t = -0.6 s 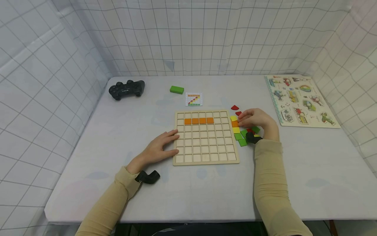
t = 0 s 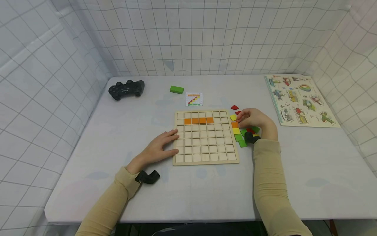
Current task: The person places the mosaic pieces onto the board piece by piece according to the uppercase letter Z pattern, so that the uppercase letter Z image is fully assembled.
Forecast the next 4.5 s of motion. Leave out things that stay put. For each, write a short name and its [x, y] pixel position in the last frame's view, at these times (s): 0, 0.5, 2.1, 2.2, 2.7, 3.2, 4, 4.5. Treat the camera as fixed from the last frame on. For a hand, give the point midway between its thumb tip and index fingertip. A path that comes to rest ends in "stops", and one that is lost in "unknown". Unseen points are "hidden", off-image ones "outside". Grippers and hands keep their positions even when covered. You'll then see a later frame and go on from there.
orange square tile: [235, 125] [236, 125] [220, 117] [219, 117] [217, 120] stops
right hand: [231, 123] [231, 124] [215, 114] [214, 115] [213, 117] [212, 118] [225, 110] [228, 112]

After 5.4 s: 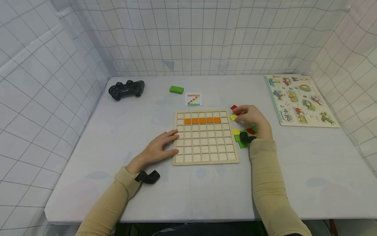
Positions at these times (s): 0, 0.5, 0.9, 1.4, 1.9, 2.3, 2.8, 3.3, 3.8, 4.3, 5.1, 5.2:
yellow square tile: [233, 117] [234, 118] [234, 119] [234, 117] [227, 119] [220, 123] [219, 126] stops
right hand: [228, 116] [228, 117] [228, 119] [229, 116] [222, 117] [216, 121] [214, 124] [213, 124] [214, 122] [220, 109] [237, 111] [238, 113]

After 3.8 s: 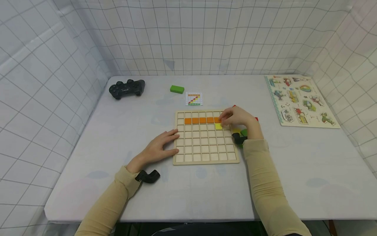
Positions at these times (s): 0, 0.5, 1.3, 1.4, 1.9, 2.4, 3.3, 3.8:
right hand: [214, 122] [221, 109] [237, 111] [239, 113] [243, 118] [244, 121] stops

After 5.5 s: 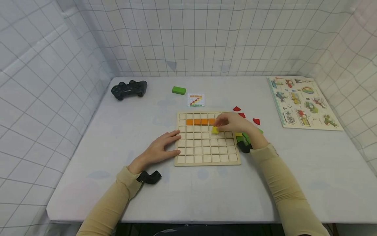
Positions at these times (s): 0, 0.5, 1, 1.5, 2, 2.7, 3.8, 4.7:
right hand: [210, 128] [208, 132] [208, 133] [212, 130] [225, 122] [231, 128] [232, 131] [232, 133]

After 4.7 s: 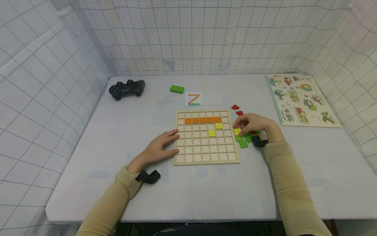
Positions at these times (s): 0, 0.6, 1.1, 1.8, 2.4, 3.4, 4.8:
yellow square tile: [237, 131] [239, 131] [235, 125] [212, 131] [205, 140] stops
right hand: [231, 132] [231, 132] [227, 127] [207, 130] [199, 138] [205, 133] [248, 130]

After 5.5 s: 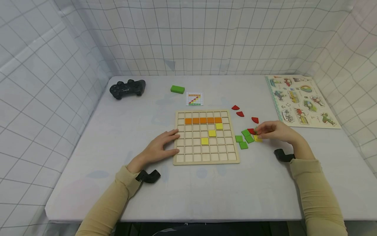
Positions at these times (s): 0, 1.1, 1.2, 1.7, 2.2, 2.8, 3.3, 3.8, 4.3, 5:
yellow square tile: [257, 138] [258, 138] [258, 138] [258, 138] [258, 139] [250, 130] [218, 134] [198, 143] [198, 148] [197, 150]
right hand: [250, 134] [252, 138] [252, 138] [252, 138] [252, 139] [245, 130] [213, 134] [194, 142] [193, 146] [192, 148]

